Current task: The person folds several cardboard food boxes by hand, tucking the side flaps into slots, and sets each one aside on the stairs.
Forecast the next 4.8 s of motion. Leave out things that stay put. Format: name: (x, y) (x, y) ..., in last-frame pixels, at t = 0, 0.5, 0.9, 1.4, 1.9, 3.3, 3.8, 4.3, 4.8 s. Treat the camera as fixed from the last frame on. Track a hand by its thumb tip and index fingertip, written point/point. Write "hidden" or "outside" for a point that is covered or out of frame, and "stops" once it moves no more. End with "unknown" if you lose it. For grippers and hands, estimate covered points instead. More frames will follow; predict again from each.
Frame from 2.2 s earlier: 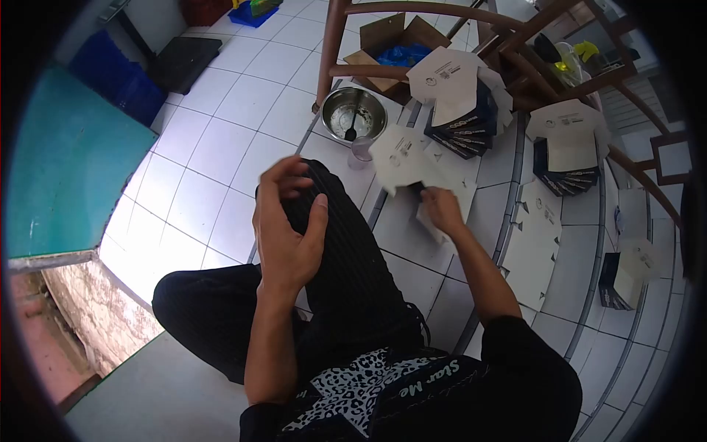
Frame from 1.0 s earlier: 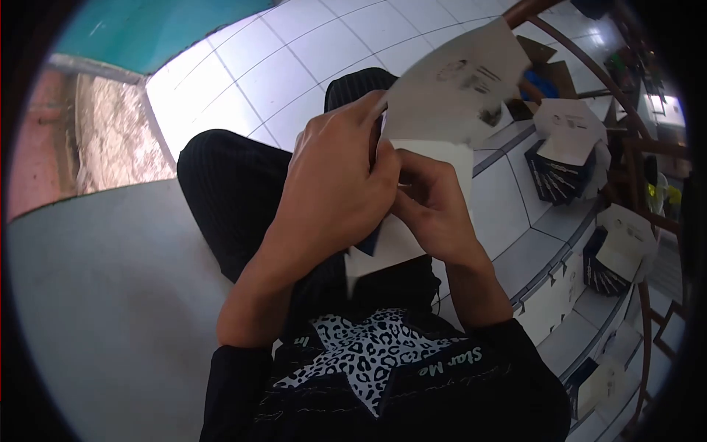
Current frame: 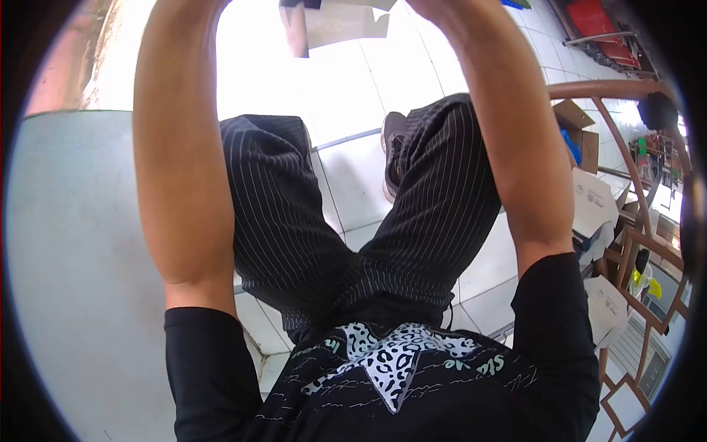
navy and white cardboard food box: (412, 50) outside outside outside outside (488, 55) (467, 31) (575, 39) (542, 53)

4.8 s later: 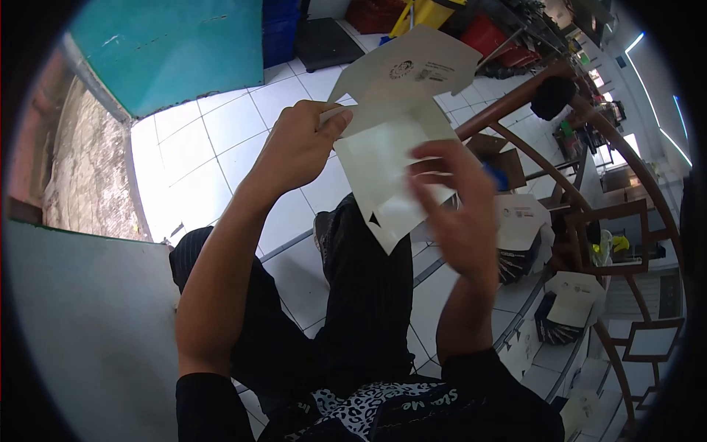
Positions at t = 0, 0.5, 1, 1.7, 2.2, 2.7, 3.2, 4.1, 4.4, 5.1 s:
navy and white cardboard food box: (395, 138) (424, 155) (434, 108) (460, 114) (462, 111) (480, 145) (400, 68) (346, 239) (329, 215) (322, 219)
left hand: (347, 113)/(341, 120) (368, 136)/(378, 115) (342, 93)/(347, 85) (375, 136)/(389, 98) (371, 133)/(395, 114) (380, 137)/(381, 112) (342, 99)/(312, 44) (404, 217)/(384, 200) (383, 223)/(376, 195) (373, 206)/(346, 168)
right hand: (419, 168)/(430, 154) (380, 157)/(371, 148) (368, 143)/(362, 135) (473, 98)/(466, 81) (454, 86)/(451, 71) (405, 113)/(403, 107) (496, 146)/(524, 141) (413, 262)/(418, 239) (402, 270)/(407, 246) (430, 254)/(426, 252)

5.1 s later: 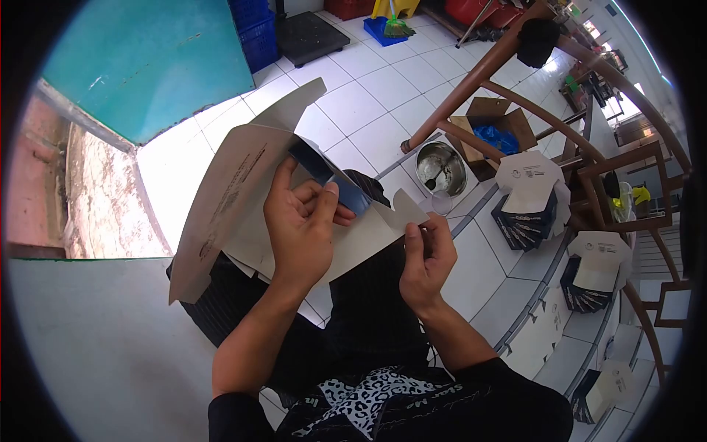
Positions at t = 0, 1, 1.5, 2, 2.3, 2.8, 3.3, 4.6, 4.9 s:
navy and white cardboard food box: (289, 204) (292, 210) (352, 177) (402, 132) (520, 201) (636, 315) (619, 393) (604, 387) (604, 387)
bunch of flat cardboard box blanks: (535, 337) (535, 337) (535, 337) (535, 337) (535, 337) (535, 337) (535, 337) (535, 337) (566, 337)
left hand: (334, 183)/(306, 151) (366, 213)/(354, 166) (360, 326)/(281, 238) (418, 228)/(318, 46) (461, 244)/(547, 184) (495, 220)/(539, 177) (433, 183)/(454, 143) (432, 182)/(445, 154) (434, 181)/(445, 154)
right hand: (412, 225)/(409, 224) (372, 198)/(383, 182) (397, 180)/(391, 162) (413, 173)/(385, 168) (558, 246)/(535, 184) (614, 332)/(621, 318) (608, 384)/(606, 387) (510, 331)/(532, 336) (523, 338)/(532, 338)

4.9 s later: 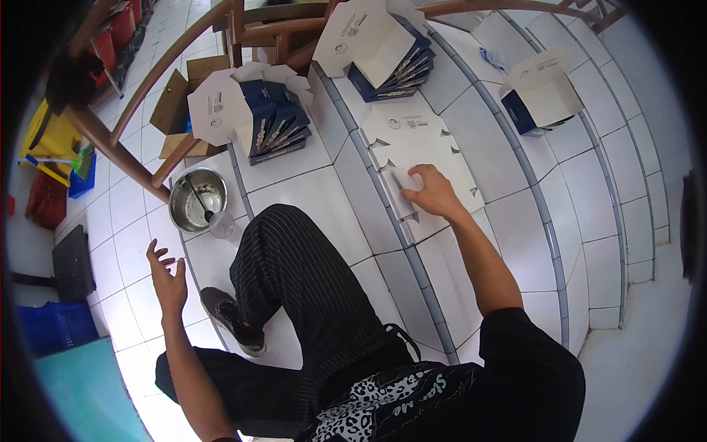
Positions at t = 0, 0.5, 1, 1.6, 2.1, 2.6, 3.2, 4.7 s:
bunch of flat cardboard box blanks: (422, 166) (431, 162) (301, 253) (299, 249) (275, 269) (247, 276) (300, 256) (266, 269)
left hand: (180, 261)/(156, 239) (188, 254)/(172, 232) (268, 284)/(276, 283) (297, 260)/(254, 257) (245, 295)/(259, 284) (210, 291)/(223, 278) (283, 257)/(241, 240) (224, 299)/(220, 282)
right hand: (403, 193)/(413, 174) (451, 163)/(454, 168) (290, 315)/(285, 295) (331, 282)/(357, 247) (341, 262)/(338, 248) (279, 308)/(274, 279) (331, 248)/(335, 245) (343, 247)/(334, 222)

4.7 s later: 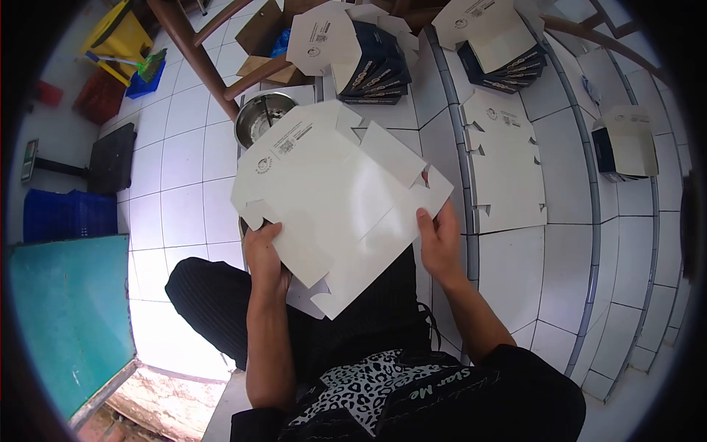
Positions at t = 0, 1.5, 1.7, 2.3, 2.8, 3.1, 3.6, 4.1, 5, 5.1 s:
bunch of flat cardboard box blanks: (340, 204) (354, 154) (360, 150) (358, 176) (359, 209) (355, 216) (366, 213) (362, 219) (364, 230) (363, 228)
left hand: (280, 223)/(277, 205) (307, 242)/(304, 222) (307, 245)/(316, 206) (306, 225)/(297, 204) (277, 218)/(279, 212) (274, 224)/(276, 215) (300, 224)/(295, 236) (316, 216)/(323, 215) (307, 222)/(297, 207) (332, 212)/(306, 199)
right hand: (423, 209)/(422, 182) (400, 248)/(404, 206) (392, 259)/(404, 210) (385, 260)/(397, 233) (373, 319)/(363, 286) (344, 254)/(321, 217) (347, 258)/(323, 223) (340, 235)/(334, 194) (354, 251)/(342, 218) (355, 250)/(343, 217)

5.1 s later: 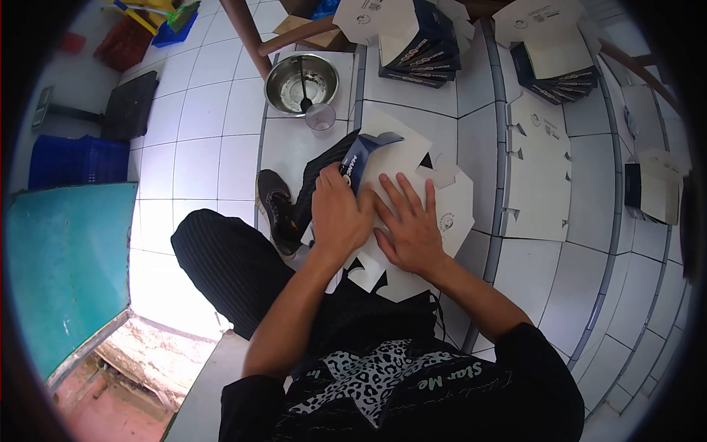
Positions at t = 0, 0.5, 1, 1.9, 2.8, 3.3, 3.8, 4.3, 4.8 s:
bunch of flat cardboard box blanks: (394, 210) (400, 212) (395, 216) (429, 213) (432, 226) (532, 215) (534, 205) (536, 208) (565, 207)
left hand: (364, 187)/(339, 169) (375, 191)/(341, 168) (380, 188)/(350, 185) (439, 220)/(406, 170) (363, 227)/(365, 203) (501, 216)/(491, 208) (498, 201)/(490, 192) (494, 190)/(487, 180) (495, 176)/(483, 147)
right hand: (381, 231)/(376, 195) (387, 149)/(388, 111) (395, 205)/(405, 166) (398, 242)/(401, 205) (531, 198)/(538, 173) (538, 223)/(556, 189) (509, 236)/(523, 199) (511, 236)/(521, 206) (576, 230)/(577, 223)

